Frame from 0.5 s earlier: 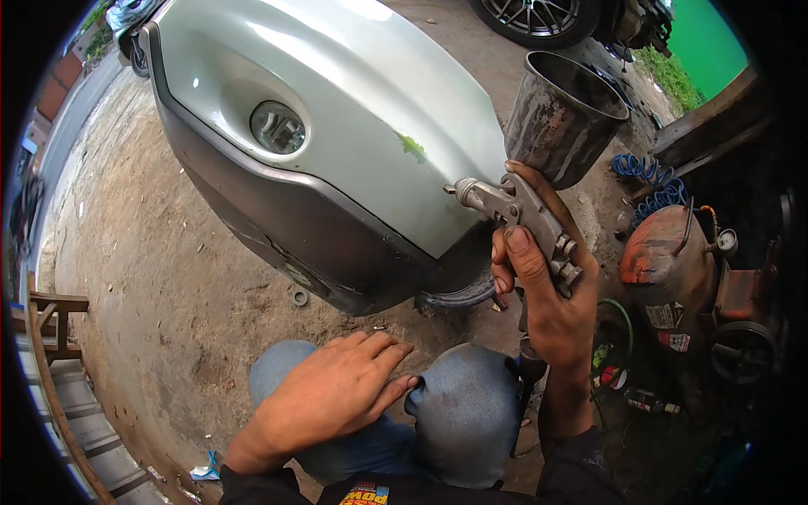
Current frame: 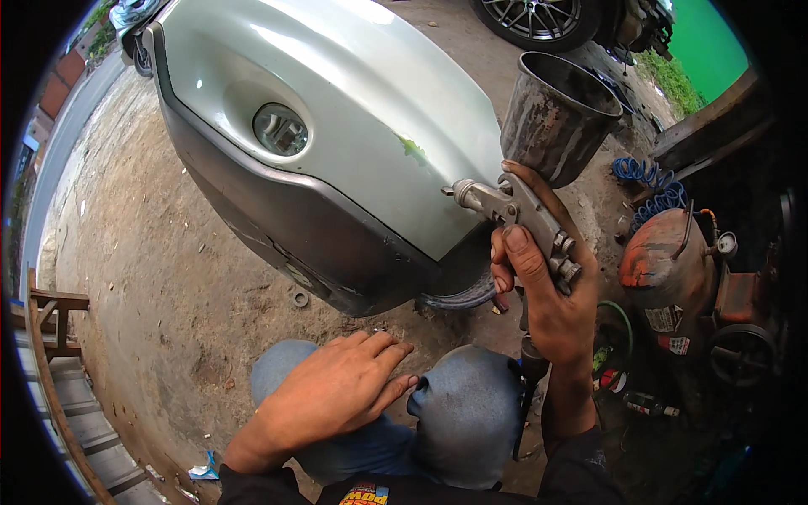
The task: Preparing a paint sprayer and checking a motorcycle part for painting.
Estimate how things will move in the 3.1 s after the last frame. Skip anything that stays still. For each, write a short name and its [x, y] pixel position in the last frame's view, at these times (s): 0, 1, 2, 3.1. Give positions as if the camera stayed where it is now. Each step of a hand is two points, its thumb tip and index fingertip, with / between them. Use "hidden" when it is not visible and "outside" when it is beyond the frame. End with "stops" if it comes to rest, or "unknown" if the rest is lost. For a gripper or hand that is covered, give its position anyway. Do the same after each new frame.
metal paint spray gun with cup: [534, 202] [532, 174] [514, 152] [489, 125]
right hand: [509, 228]/[510, 176] [506, 201]/[507, 144] [493, 180]/[486, 129] [460, 153]/[457, 97]

